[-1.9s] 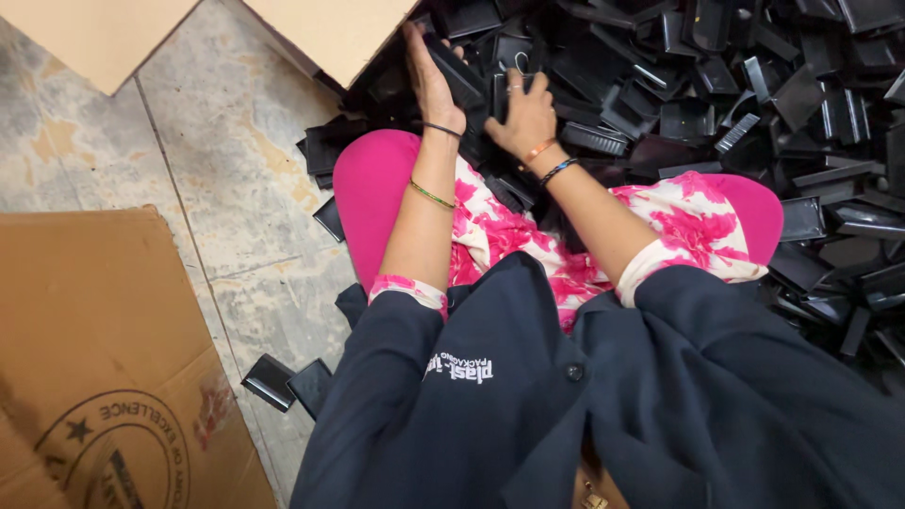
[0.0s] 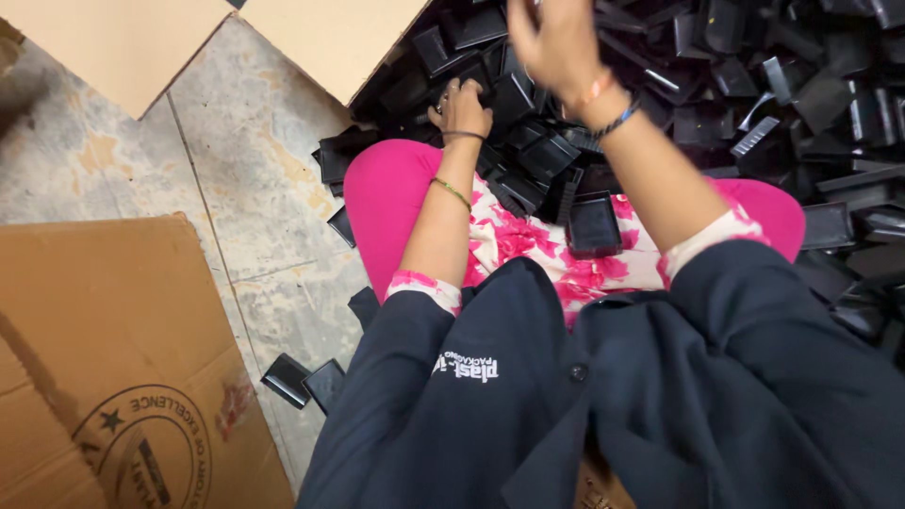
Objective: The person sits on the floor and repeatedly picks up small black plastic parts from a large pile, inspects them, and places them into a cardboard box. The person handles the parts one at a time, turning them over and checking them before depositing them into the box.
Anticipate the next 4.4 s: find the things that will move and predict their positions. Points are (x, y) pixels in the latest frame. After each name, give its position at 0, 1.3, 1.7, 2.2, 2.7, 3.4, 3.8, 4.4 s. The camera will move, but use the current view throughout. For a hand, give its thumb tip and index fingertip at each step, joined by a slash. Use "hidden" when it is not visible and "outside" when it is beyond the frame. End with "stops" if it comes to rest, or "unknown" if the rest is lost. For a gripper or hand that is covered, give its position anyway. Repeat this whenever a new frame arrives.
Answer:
black plastic case half: (472, 81) (492, 105) (512, 110) (548, 87) hidden hidden hidden hidden
black plastic case half: hidden (533, 102) (537, 121) (563, 93) hidden hidden hidden hidden
black plastic case half: hidden hidden hidden hidden (506, 185) (516, 175) (494, 161) (538, 127)
left hand: (487, 109)/(480, 83) (457, 64)/(497, 54) (488, 79)/(521, 65) (555, 95)/(534, 61) (502, 89)/(480, 40) (529, 212)/(503, 164) (504, 146)/(482, 132) (519, 99)/(536, 87)
right hand: (508, 56)/(511, 30) (515, 135)/(538, 91) (523, 154)/(543, 106) (590, 182)/(633, 130) (596, 164)/(602, 148) (547, 127)/(545, 95) (606, 182)/(617, 157) (576, 178)/(600, 134)

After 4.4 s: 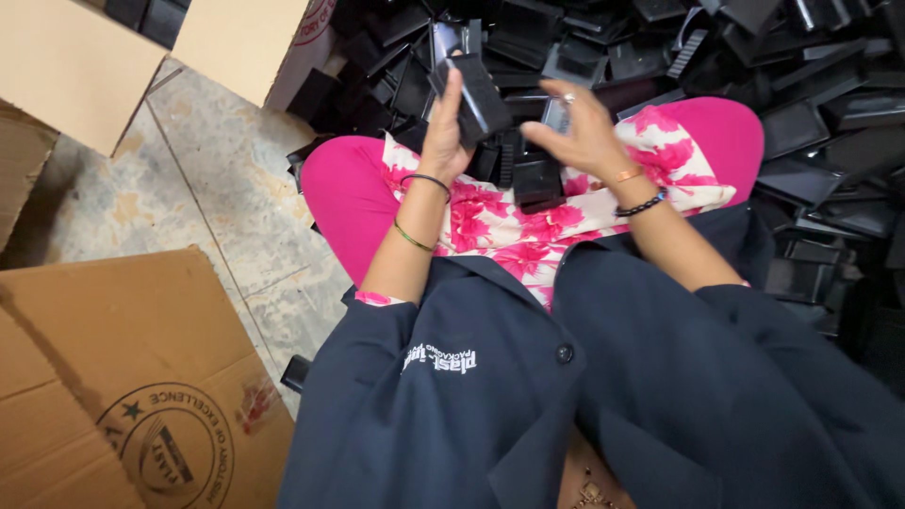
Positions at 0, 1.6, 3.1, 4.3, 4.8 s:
black plastic case half: (556, 116) (556, 116) (496, 117) hidden hidden
left hand: (451, 75)/(471, 62) (407, 32)/(371, 18) (453, 92)/(479, 76) outside (515, 101)/(500, 99)
right hand: (529, 138)/(542, 90) (571, 82)/(585, 52) (489, 149)/(502, 101) (539, 84)/(549, 58) (538, 115)/(539, 89)

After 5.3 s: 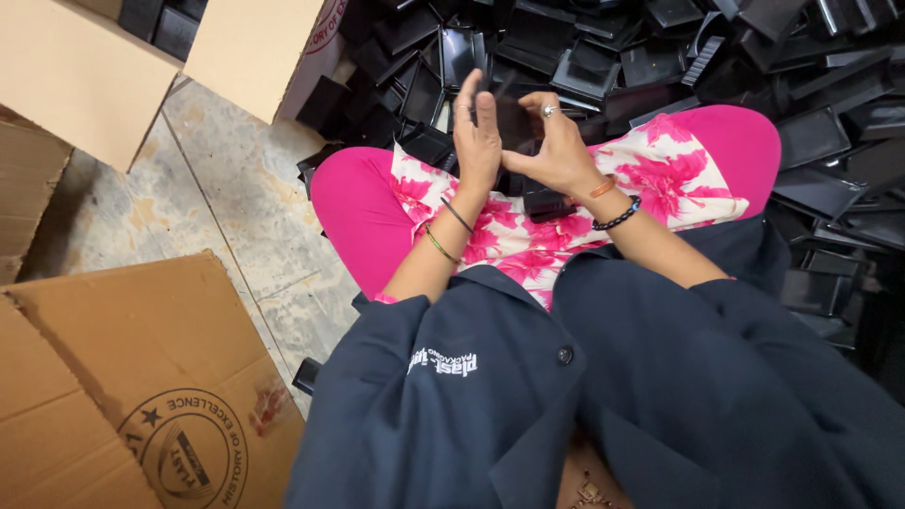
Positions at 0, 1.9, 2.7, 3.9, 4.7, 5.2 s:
black plastic case half: hidden (475, 119) (478, 110) (497, 146) (497, 118) (478, 129)
black plastic case half: hidden (584, 70) (570, 56) (544, 74) (509, 121) (489, 135)
left hand: (479, 93)/(476, 69) (434, 64)/(422, 32) (470, 105)/(456, 100) (485, 91)/(500, 97) (459, 94)/(489, 71) (491, 132)/(479, 82)
right hand: (501, 154)/(525, 100) (565, 94)/(574, 77) (563, 85)/(584, 40) (553, 89)/(556, 71) (495, 154)/(506, 113) (491, 172)/(498, 136)

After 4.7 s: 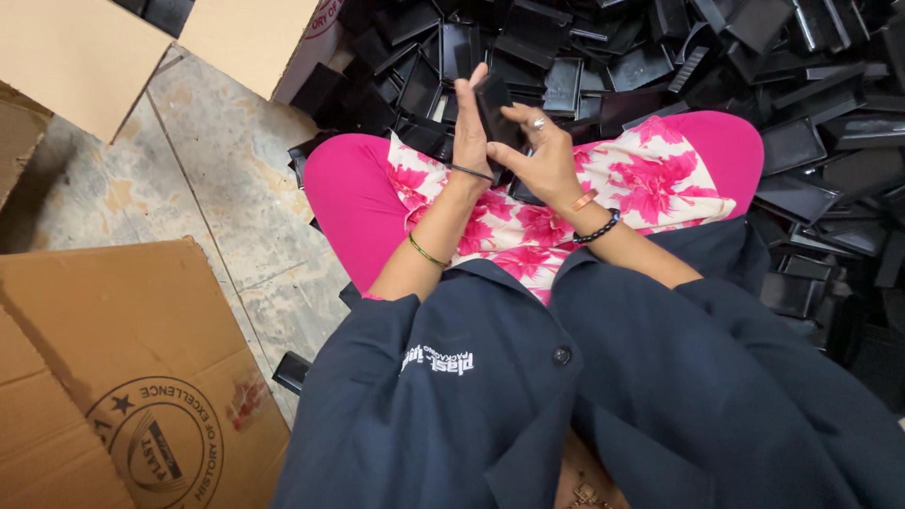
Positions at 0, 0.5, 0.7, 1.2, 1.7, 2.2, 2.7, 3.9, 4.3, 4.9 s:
black plastic case half: (495, 113) (475, 123) hidden hidden hidden hidden hidden hidden hidden hidden
black plastic case half: (506, 117) (485, 131) hidden hidden hidden hidden hidden hidden hidden hidden
black plastic case half: hidden hidden (493, 155) (496, 154) (461, 114) (463, 134) (513, 110) (436, 54) hidden hidden
left hand: (458, 89)/(487, 69) (488, 127)/(478, 77) unknown
right hand: (491, 149)/(503, 109) (485, 168)/(494, 133) (526, 117)/(539, 95) (544, 93)/(553, 91) (583, 93)/(583, 81) (574, 122)/(568, 108) (510, 143)/(525, 111) (515, 139)/(517, 124) (549, 83)/(552, 69) (532, 82)/(542, 60)

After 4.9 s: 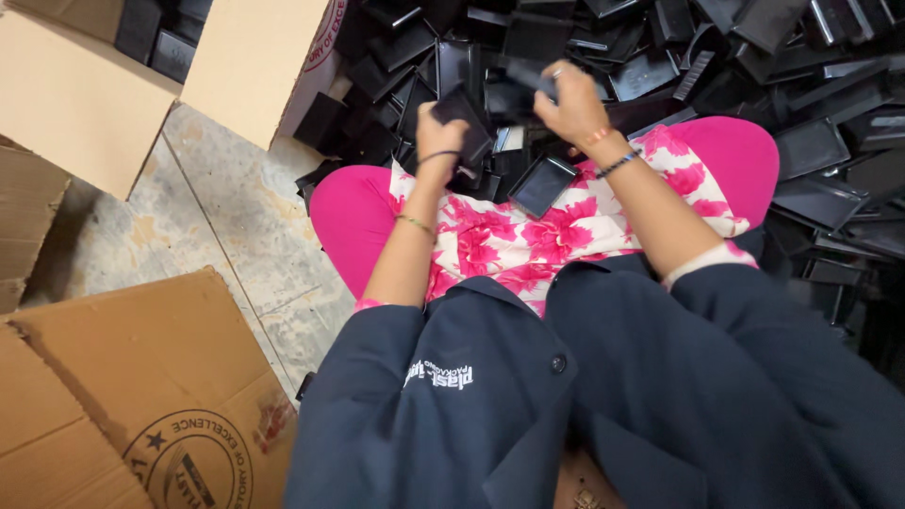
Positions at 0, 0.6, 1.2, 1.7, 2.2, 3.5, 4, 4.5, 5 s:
black plastic case half: (462, 123) (472, 127) (489, 143) (485, 151) hidden hidden hidden hidden hidden
black plastic case half: (532, 78) (499, 152) (503, 155) (496, 158) hidden hidden hidden hidden hidden
black plastic case half: hidden hidden hidden hidden hidden (536, 43) (485, 121) (489, 126) (476, 129)
left hand: (467, 117)/(457, 96) (432, 116)/(473, 91) (438, 115)/(491, 98) (491, 154)/(483, 142) outside/(239, 5) (459, 87)/(471, 83) (421, 105)/(458, 86) (444, 108)/(464, 77) (480, 121)/(460, 80)
right hand: (532, 95)/(540, 72) (493, 187)/(516, 113) (492, 183)/(500, 125) (489, 198)/(497, 141) (559, 95)/(558, 92) (532, 60)/(541, 37) (488, 156)/(500, 117) (481, 164)/(492, 119) (492, 162)/(492, 135)

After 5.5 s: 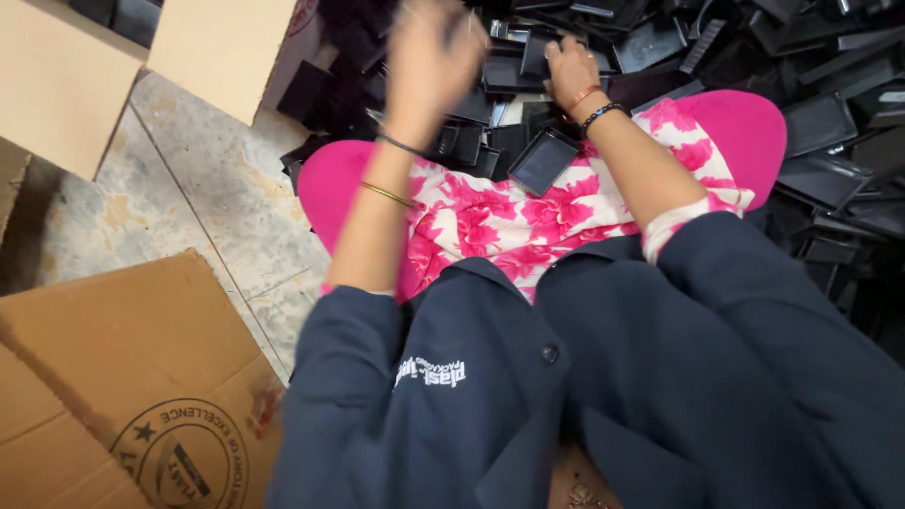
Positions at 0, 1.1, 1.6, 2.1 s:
black plastic case half: (540, 57) (498, 94) (498, 89) (486, 81)
right hand: (537, 76)/(541, 42) (507, 118)/(518, 77) (515, 118)/(514, 74) (511, 107)/(507, 69)

